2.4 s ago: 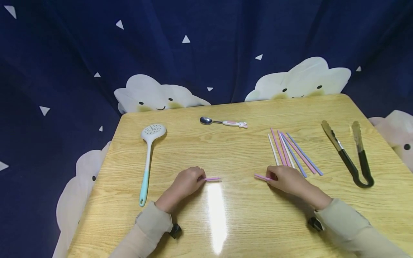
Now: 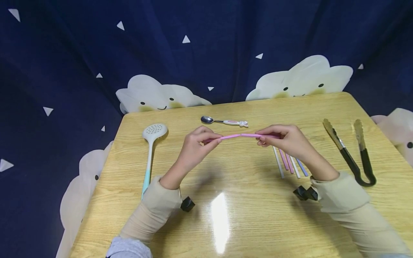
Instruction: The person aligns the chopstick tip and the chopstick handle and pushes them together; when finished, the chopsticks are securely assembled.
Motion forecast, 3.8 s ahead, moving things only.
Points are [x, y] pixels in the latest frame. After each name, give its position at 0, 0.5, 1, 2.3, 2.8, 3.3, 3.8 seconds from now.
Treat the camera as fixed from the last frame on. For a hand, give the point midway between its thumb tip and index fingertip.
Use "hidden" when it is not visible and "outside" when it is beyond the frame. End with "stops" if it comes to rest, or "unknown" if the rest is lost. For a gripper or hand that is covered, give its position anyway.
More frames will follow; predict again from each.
pink chopstick tip: [225, 138] [225, 139] [225, 141] [223, 139] [223, 137] [239, 123] [267, 140]
pink chopstick handle: [255, 135] [254, 137] [254, 139] [252, 137] [251, 137] [261, 140] [274, 159]
left hand: [223, 139] [223, 140] [223, 142] [224, 139] [222, 137] [214, 126] [213, 129]
right hand: [261, 136] [261, 137] [260, 139] [256, 138] [256, 138] [266, 144] [274, 155]

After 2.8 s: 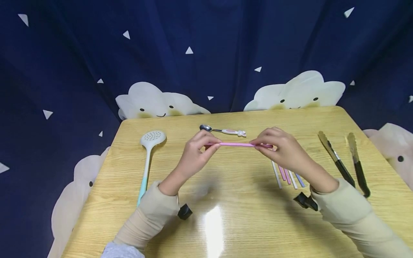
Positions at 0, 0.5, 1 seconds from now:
pink chopstick tip: [224, 144] [238, 131] [265, 148]
pink chopstick handle: [251, 145] [260, 149] [272, 167]
left hand: [223, 144] [215, 134] [213, 136]
right hand: [256, 146] [265, 152] [272, 163]

